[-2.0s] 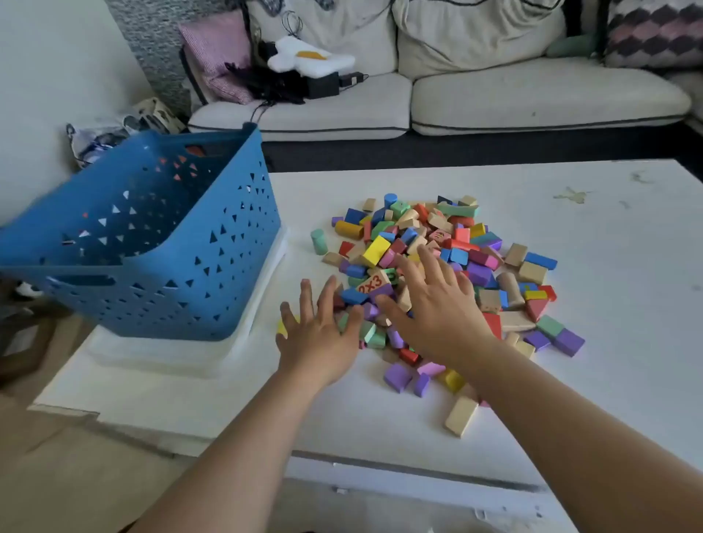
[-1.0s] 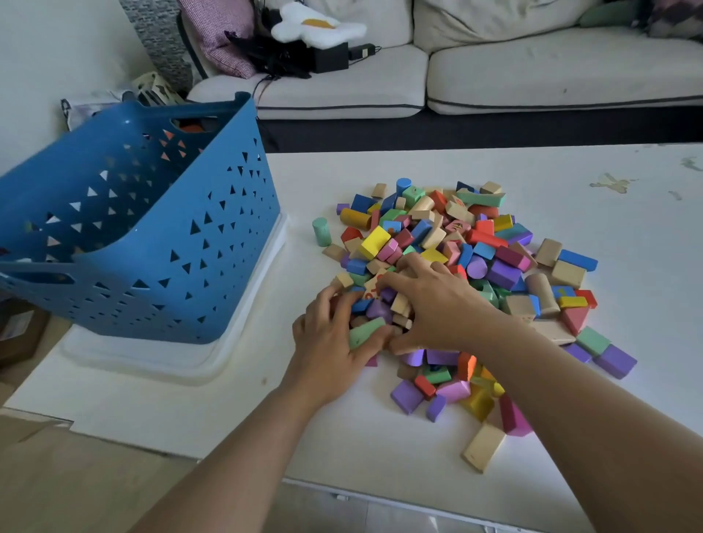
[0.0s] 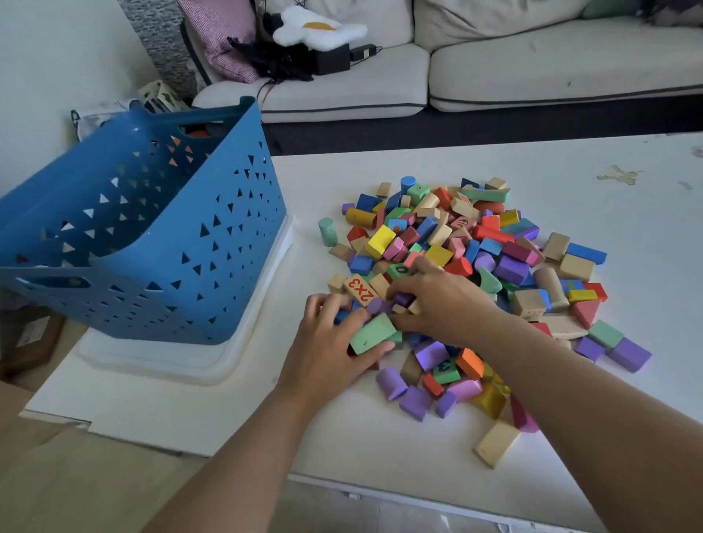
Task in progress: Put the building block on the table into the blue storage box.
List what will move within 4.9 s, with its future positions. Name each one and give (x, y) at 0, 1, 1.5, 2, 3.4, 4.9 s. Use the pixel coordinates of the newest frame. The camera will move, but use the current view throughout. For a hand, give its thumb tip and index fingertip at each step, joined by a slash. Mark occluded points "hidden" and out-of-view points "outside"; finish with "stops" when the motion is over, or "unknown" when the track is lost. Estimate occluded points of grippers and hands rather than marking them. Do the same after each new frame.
handful of blocks with a mint green slab: (362, 330) (315, 230) outside hidden hidden hidden
handful of purple and plain wooden blocks: (406, 301) (382, 215) (61, 94) (102, 212) hidden hidden
left hand: (387, 338)/(365, 315) (345, 222)/(319, 231) (12, 85)/(18, 135) (115, 238)/(125, 229) (29, 243)/(70, 263) (404, 373)/(372, 305)
right hand: (387, 315)/(388, 295) (351, 209)/(363, 206) (27, 99)/(63, 101) (86, 208)/(117, 212) (142, 187)/(179, 209) (391, 344)/(395, 275)

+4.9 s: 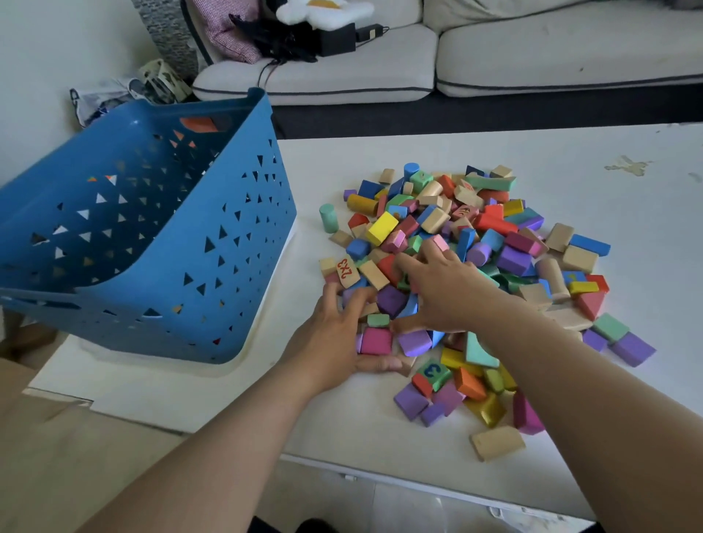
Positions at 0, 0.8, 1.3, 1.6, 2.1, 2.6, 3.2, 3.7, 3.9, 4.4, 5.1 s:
handful of lilac, green and magenta blocks: (371, 327) (363, 319) (362, 317) (364, 315) (355, 309) (351, 322) (339, 273) outside (30, 155) hidden hidden
handful of purple, blue and red blocks: (401, 301) (398, 303) (402, 278) (396, 289) (396, 275) (402, 265) (388, 211) (107, 75) (94, 130) hidden hidden
left hand: (401, 360)/(372, 293) (389, 328)/(357, 299) (378, 326)/(355, 299) (387, 321)/(359, 304) (372, 316)/(348, 298) (371, 328)/(344, 314) (378, 287)/(350, 270) (35, 47)/(3, 73) (71, 161)/(39, 172) (106, 202)/(101, 195) (320, 402)/(295, 342)
right hand: (389, 331)/(395, 263) (383, 322)/(390, 282) (385, 297)/(398, 263) (389, 310)/(397, 275) (388, 295)/(389, 260) (391, 285)/(395, 248) (373, 237)/(381, 186) (112, 114)/(107, 73) (103, 153)/(98, 112) (130, 155)/(134, 142) (397, 377)/(404, 308)

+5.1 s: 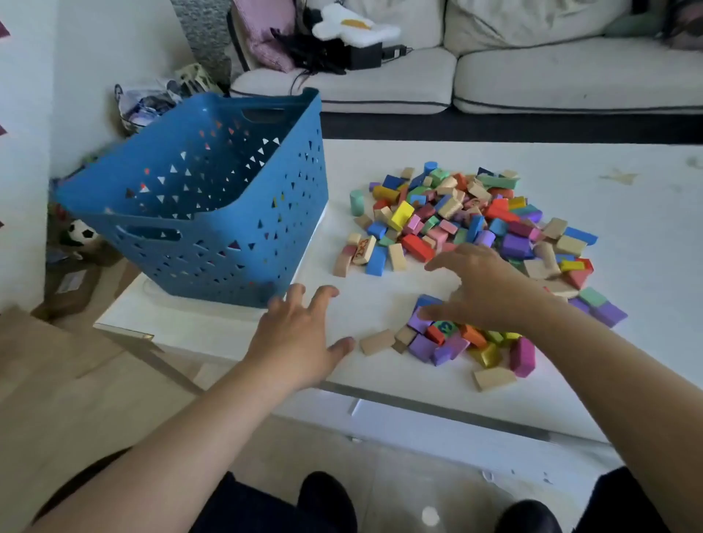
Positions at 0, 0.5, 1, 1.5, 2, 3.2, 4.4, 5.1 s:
handful of purple blocks: (420, 341) (420, 341) (385, 316) (378, 311) (373, 283) hidden hidden hidden
handful of blocks with a green number cube: (448, 330) (450, 330) (415, 315) (403, 303) (404, 271) hidden hidden hidden
handful of blue and plain wooden blocks: (369, 256) (369, 256) (369, 256) (369, 256) (369, 256) hidden (377, 262) (378, 280)
handful of red and plain wooden blocks: hidden hidden hidden hidden hidden hidden (422, 242) (409, 252)
left hand: (354, 333)/(334, 288) (410, 364)/(375, 301) (418, 336)/(378, 293) (389, 321)/(372, 303) (387, 286)/(370, 281) (216, 190)/(194, 174) (403, 284)/(391, 229) (410, 292)/(383, 250)
right hand: (418, 315)/(424, 268) (439, 361)/(435, 287) (400, 327)/(404, 285) (395, 315)/(402, 284) (389, 284)/(405, 257) (190, 165)/(224, 144) (419, 253)/(418, 223) (407, 272)/(395, 236)

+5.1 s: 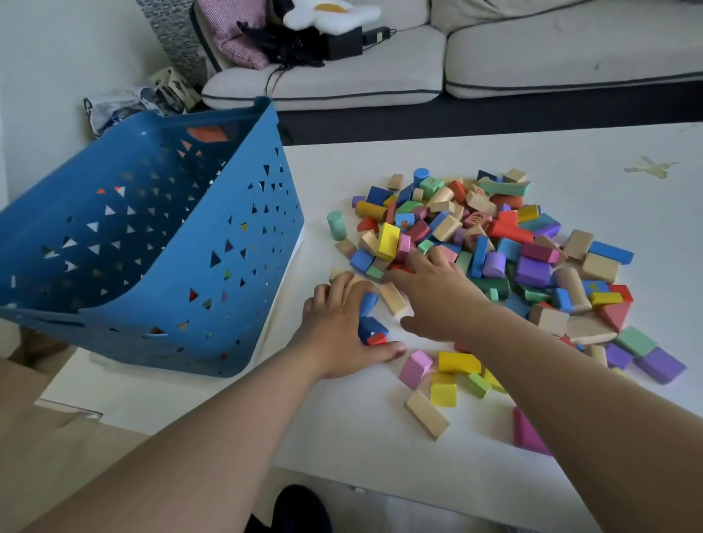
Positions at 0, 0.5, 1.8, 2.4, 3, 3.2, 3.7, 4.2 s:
handful of blue and plain wooden blocks: (368, 315) (349, 329) (353, 323) (352, 330) (339, 323) (339, 325) (336, 325) (334, 287)
handful of red and plain wooden blocks: (400, 288) (389, 318) (404, 297) (403, 306) (376, 283) (368, 289) (362, 294) (387, 229)
left hand: (402, 343)/(369, 286) (384, 350)/(347, 306) (377, 338)/(350, 307) (370, 354)/(360, 315) (355, 341)/(340, 310) (351, 344)/(338, 313) (345, 345)/(330, 317) (361, 323)/(336, 279)
right hand: (399, 315)/(381, 270) (379, 344)/(359, 296) (396, 310)/(386, 274) (399, 316)/(394, 293) (376, 290)/(375, 279) (379, 289)/(377, 279) (369, 296)/(368, 292) (377, 230)/(371, 225)

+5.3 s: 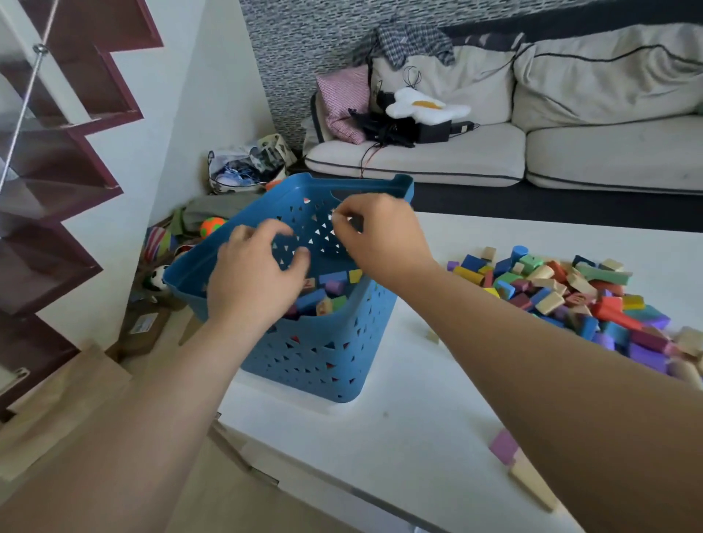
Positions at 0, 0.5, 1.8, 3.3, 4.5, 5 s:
handful of yellow and lime blocks: (562, 455) (562, 455) (514, 416) (491, 410) (452, 152) hidden
handful of red, yellow and green blocks: hidden outside (603, 413) (548, 414) (533, 238) (315, 231)
left hand: (306, 247)/(293, 229) (528, 304)/(531, 257) (534, 430)/(502, 381) (511, 419)/(489, 385) (470, 149)/(429, 148) (298, 244)/(285, 221)
right hand: (343, 215)/(337, 225) (603, 307)/(589, 291) (597, 423)/(609, 384) (521, 437)/(505, 382) (481, 249)/(495, 216) (302, 234)/(310, 211)

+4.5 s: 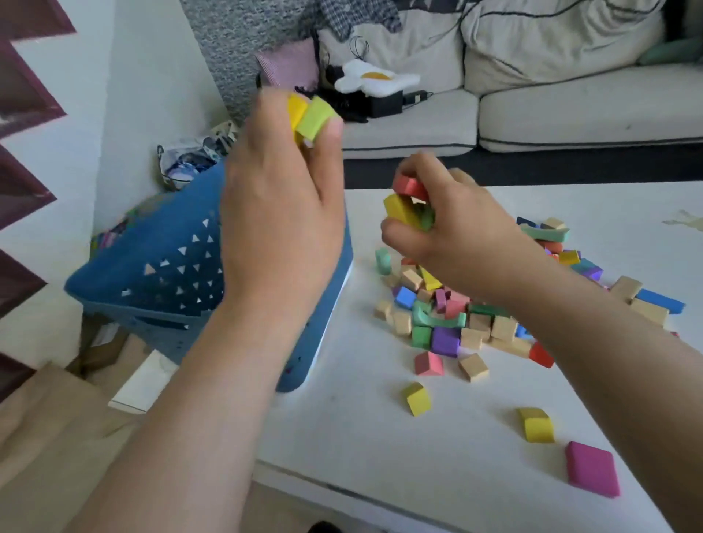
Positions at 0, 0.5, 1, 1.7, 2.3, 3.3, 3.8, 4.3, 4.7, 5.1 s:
handful of red, yellow and green blocks: (410, 202) (215, 219) hidden hidden hidden hidden hidden hidden hidden hidden
handful of purple, green and pink blocks: (435, 345) (435, 345) (435, 345) (435, 345) (437, 344) (431, 353) (425, 363) (424, 362) (433, 359) (431, 349)
handful of wooden, yellow and dark green blocks: hidden hidden hidden (509, 344) (486, 348) (480, 348) (484, 351) (480, 352) stops
left hand: (325, 111)/(295, 114) (206, 235)/(193, 212) (378, 235)/(386, 209) (428, 388)/(413, 342) (469, 372)/(420, 301) (478, 377)/(430, 334) (450, 376)/(420, 346) (425, 364)/(411, 346) (433, 362)/(419, 343) (437, 347)/(416, 339)
right hand: (380, 220)/(394, 184) (205, 224)/(216, 198) (435, 246)/(440, 225) (567, 471)/(555, 391) (468, 372)/(488, 302) (457, 363)/(485, 304) (460, 369)/(468, 320) (456, 372)/(468, 340) (452, 373)/(462, 335) (450, 370)/(464, 341)

